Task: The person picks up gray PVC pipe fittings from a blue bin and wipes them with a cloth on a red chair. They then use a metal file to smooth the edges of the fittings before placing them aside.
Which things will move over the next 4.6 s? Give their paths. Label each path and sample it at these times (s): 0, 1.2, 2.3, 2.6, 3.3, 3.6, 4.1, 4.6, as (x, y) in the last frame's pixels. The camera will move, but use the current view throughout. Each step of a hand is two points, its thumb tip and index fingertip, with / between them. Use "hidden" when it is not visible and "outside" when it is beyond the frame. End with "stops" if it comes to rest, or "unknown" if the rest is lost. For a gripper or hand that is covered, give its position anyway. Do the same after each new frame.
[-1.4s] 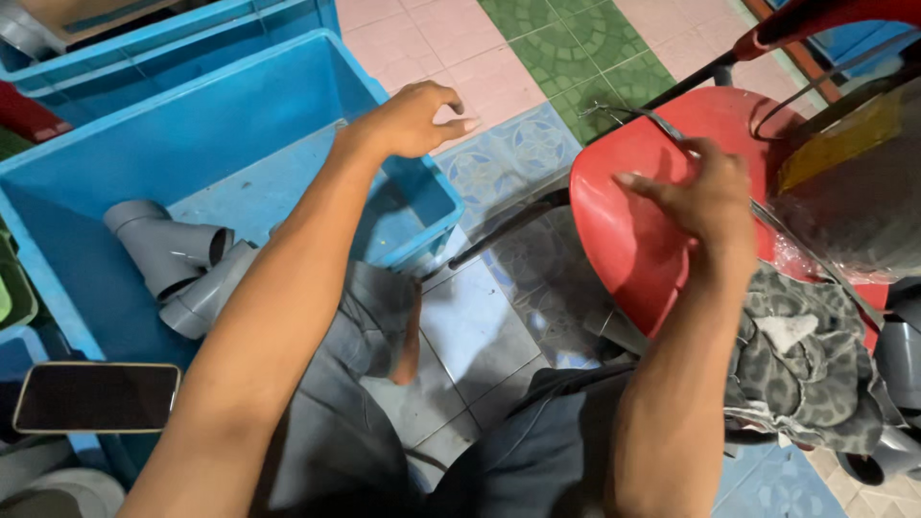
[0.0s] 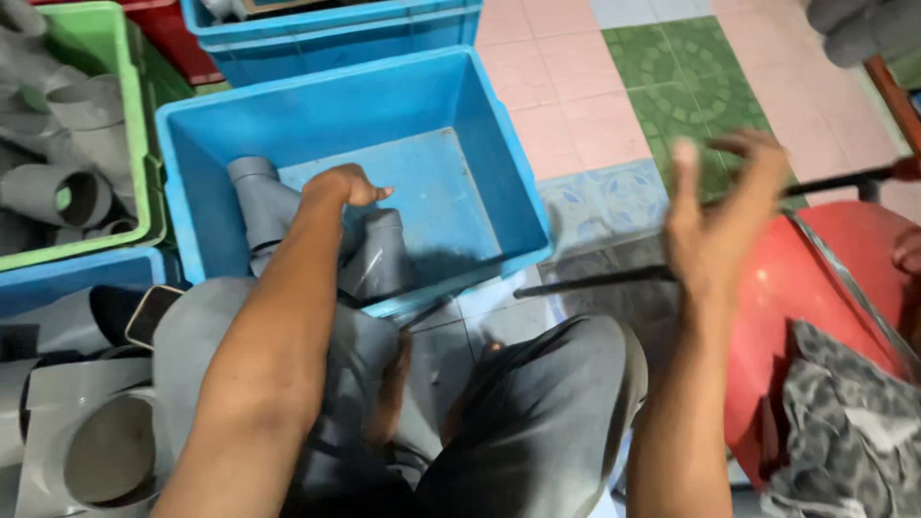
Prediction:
gray PVC Y-fitting: (377, 259) (369, 246) (419, 233) (421, 234) (486, 202) (609, 176) (913, 325) (888, 335)
gray PVC Y-fitting: (263, 206) (271, 201) (392, 185) stops
gray PVC Y-fitting: (268, 262) (268, 262) (362, 262) (372, 256) stops
gray patterned cloth: (849, 429) (849, 429) (849, 429) (849, 429) (849, 429) (849, 429) (849, 429) (865, 449)
left hand: (395, 190)/(354, 192) (290, 209)/(239, 211) (360, 222)/(345, 235) (408, 211)/(394, 237) (503, 182)/(472, 185) (658, 161)/(590, 140) outside outside/(914, 311)
right hand: (686, 151)/(714, 144) (348, 226)/(391, 216) (405, 240)/(444, 218) (407, 237)/(450, 223) (482, 182)/(503, 188) (588, 161)/(595, 161) (904, 382)/outside (839, 427)/outside

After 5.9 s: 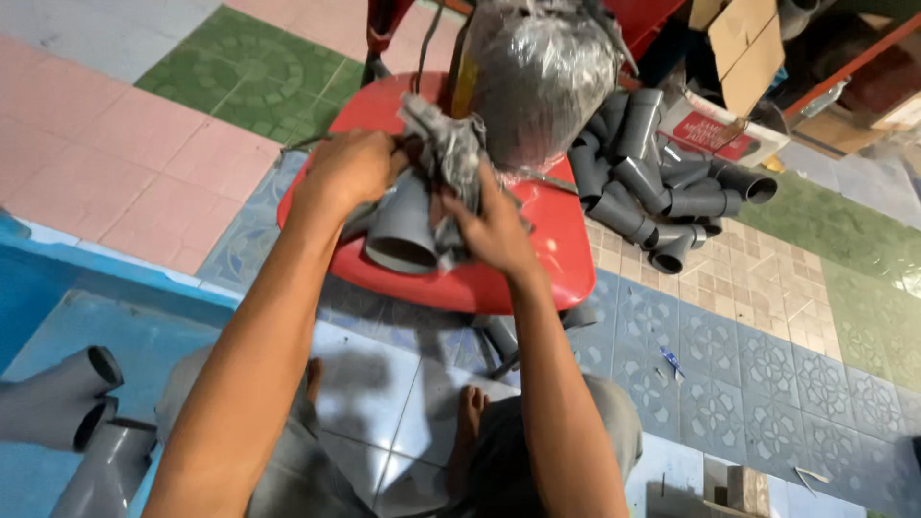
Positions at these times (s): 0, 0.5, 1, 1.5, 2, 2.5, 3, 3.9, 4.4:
gray PVC Y-fitting: (403, 216) (401, 212) (407, 206) (406, 214) (405, 206) (391, 222) (400, 185) (411, 202) (408, 199)
gray patterned cloth: (453, 170) (450, 156) (467, 157) (451, 153) (464, 172) (439, 173) (410, 227) (471, 184) (472, 164)
left hand: (407, 156)/(392, 163) (404, 157)/(397, 157) (414, 152)/(405, 152) (416, 155)/(402, 156) (414, 152)/(403, 149) (400, 176)/(398, 159) (383, 180)/(392, 169) (421, 148)/(397, 153) (426, 147)/(405, 143)
right hand: (449, 204)/(467, 154) (453, 198)/(467, 167) (459, 180)/(472, 168) (445, 185)/(465, 160) (445, 204)/(476, 160) (443, 225)/(454, 189) (421, 294)/(412, 242) (477, 219)/(487, 192) (465, 192)/(479, 176)

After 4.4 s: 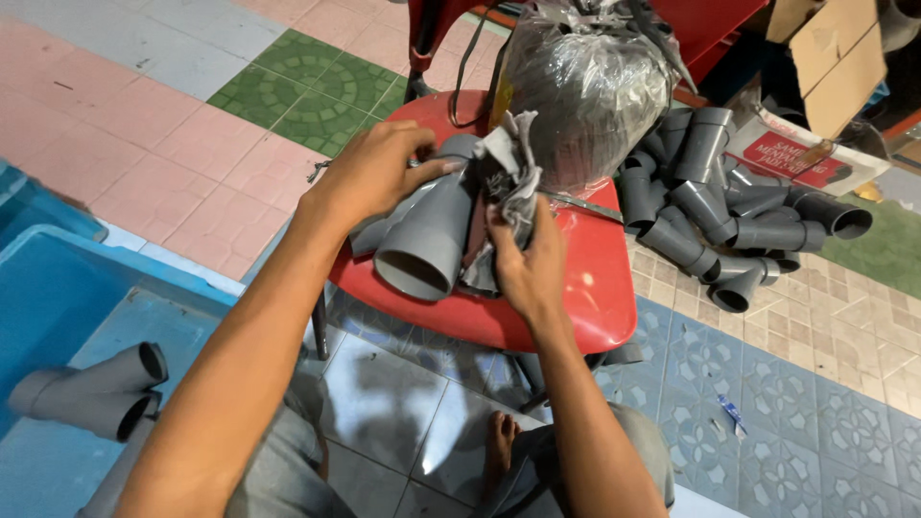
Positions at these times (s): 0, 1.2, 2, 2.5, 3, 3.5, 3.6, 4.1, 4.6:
gray PVC Y-fitting: (429, 223) (475, 228) (407, 198) (404, 209) (373, 190) (397, 214) (386, 189) (406, 227) (387, 203)
gray patterned cloth: (504, 187) (568, 166) (451, 193) (481, 178) (419, 219) (488, 196) (433, 230) (478, 207) (431, 228)
left hand: (451, 170)/(430, 164) (462, 241)/(483, 164) (431, 256)/(417, 147) (414, 244)/(402, 136) (368, 236)/(364, 152) (367, 216)/(366, 160) (377, 217)/(378, 166) (365, 220)/(371, 171) (396, 217)/(389, 184)
right hand: (490, 218)/(507, 201) (549, 187)/(540, 189) (447, 255)/(466, 185) (480, 235)/(493, 170) (409, 315)/(419, 225) (471, 234)/(493, 192) (412, 299)/(434, 232) (465, 263)/(485, 231) (423, 300)/(448, 246)

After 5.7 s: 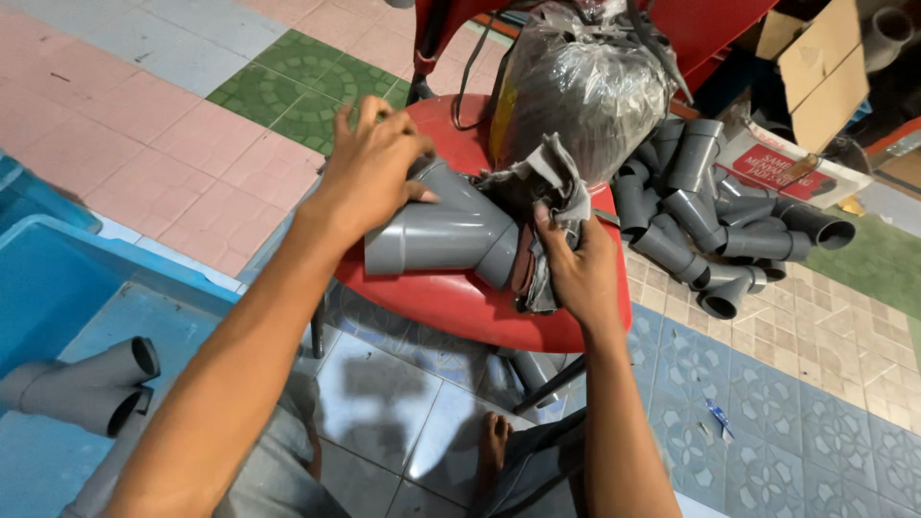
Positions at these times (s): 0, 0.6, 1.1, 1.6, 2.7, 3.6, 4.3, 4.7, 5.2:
gray PVC Y-fitting: (443, 230) (422, 210) (411, 227) (405, 213) (425, 208) (413, 199) (432, 240) (434, 237) (436, 230)
gray patterned cloth: (544, 201) (464, 260) (483, 197) (471, 206) (564, 199) (565, 191) (536, 193) (530, 219) (498, 251)
left hand: (429, 198)/(430, 160) (416, 214)/(443, 178) (431, 206)/(432, 201) (405, 225)/(453, 173) (372, 258)/(416, 209) (429, 276)/(473, 223) (443, 227)/(458, 199) (453, 224)/(399, 169) (449, 214)/(446, 171)
right hand: (540, 212)/(552, 232) (450, 269)/(471, 239) (477, 224)/(486, 185) (454, 264)/(473, 221) (566, 203)/(572, 205) (573, 199)/(576, 197) (532, 199)/(551, 172) (513, 216)/(523, 220) (503, 281)/(501, 248)

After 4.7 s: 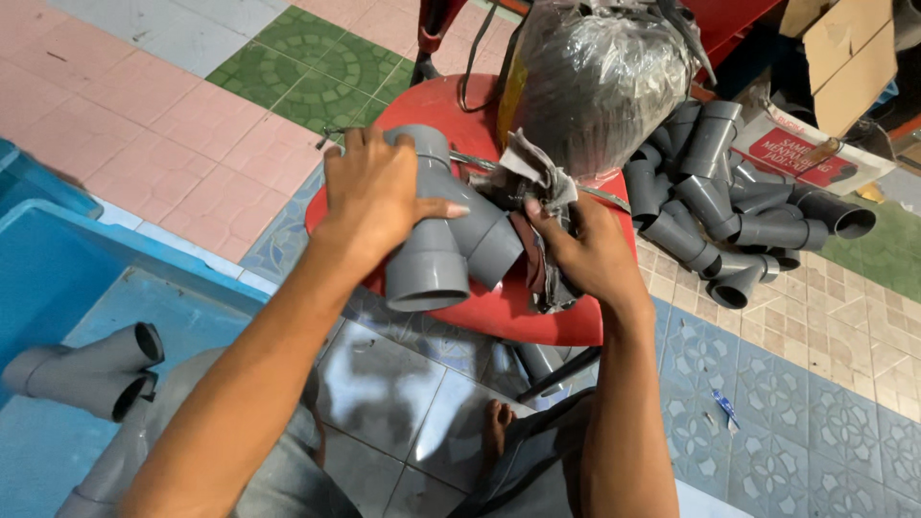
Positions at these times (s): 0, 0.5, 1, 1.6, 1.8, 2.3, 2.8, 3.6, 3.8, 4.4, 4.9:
gray PVC Y-fitting: (439, 227) (440, 220) (443, 230) (446, 225) (446, 228) (446, 227) (433, 180) (436, 190) (432, 182) stops
gray patterned cloth: (540, 209) (507, 242) (497, 222) (569, 238) (572, 248) (560, 245) (521, 252) (468, 256) stops
long thin metal file: (475, 163) (475, 163) (475, 163) (475, 163) (475, 163) (475, 163) (475, 163) (475, 163) (475, 163) (557, 205) (581, 180)
left hand: (458, 214)/(402, 155) (454, 204)/(451, 157) (441, 204)/(449, 175) (450, 192)/(440, 181) (460, 199)/(439, 198) (505, 198)/(445, 179) (482, 217)/(499, 135) (461, 240)/(498, 163) (459, 238)/(495, 162) (458, 240)/(493, 162) (456, 235)/(486, 156)
right hand: (522, 206)/(532, 210) (511, 275)/(508, 241) (492, 245)/(497, 217) (521, 279)/(523, 232) (536, 273)/(539, 239) (499, 286)/(494, 261) (455, 269)/(470, 230) (559, 224)/(570, 207) (556, 213)/(587, 186) (551, 211)/(550, 203) (635, 208)/(630, 202)

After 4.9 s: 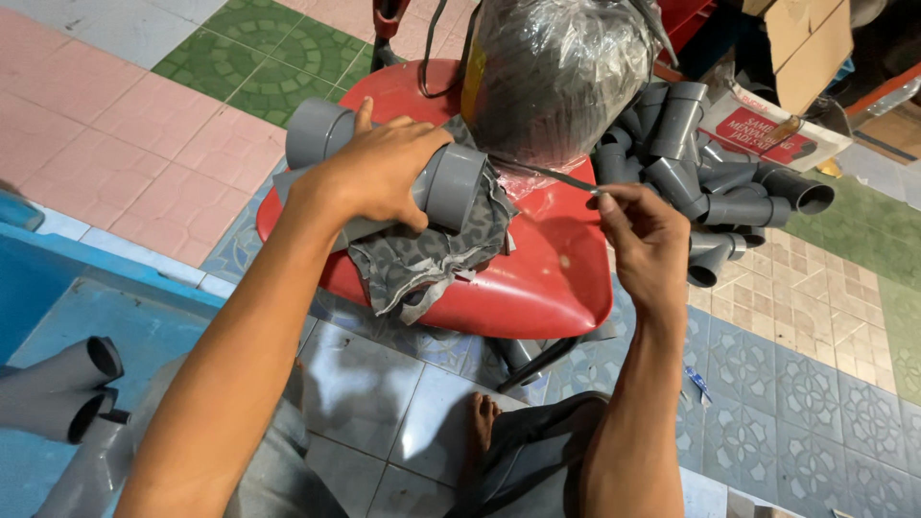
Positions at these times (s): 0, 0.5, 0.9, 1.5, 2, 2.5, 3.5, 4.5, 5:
gray PVC Y-fitting: (386, 173) (383, 170) (383, 170) (382, 170) (382, 170) (384, 170) (402, 179) (435, 193) (434, 195)
long thin metal file: (535, 170) (508, 169) (534, 165) (522, 163) (514, 221) (465, 219) (457, 210) (515, 209) (513, 211)
left hand: (417, 230)/(445, 145) (419, 232)/(447, 143) (416, 231)/(445, 143) (417, 228)/(443, 144) (418, 227)/(444, 145) (424, 234)/(451, 141) (446, 244)/(467, 160) (468, 246)/(506, 149) (467, 248)/(507, 148)
right hand: (599, 195)/(593, 189) (534, 177)/(525, 190) (588, 179)/(579, 177) (634, 197)/(615, 191) (551, 240)/(542, 231) (484, 219)/(519, 241) (508, 226)/(512, 220) (531, 232)/(538, 202) (541, 244)/(546, 200)

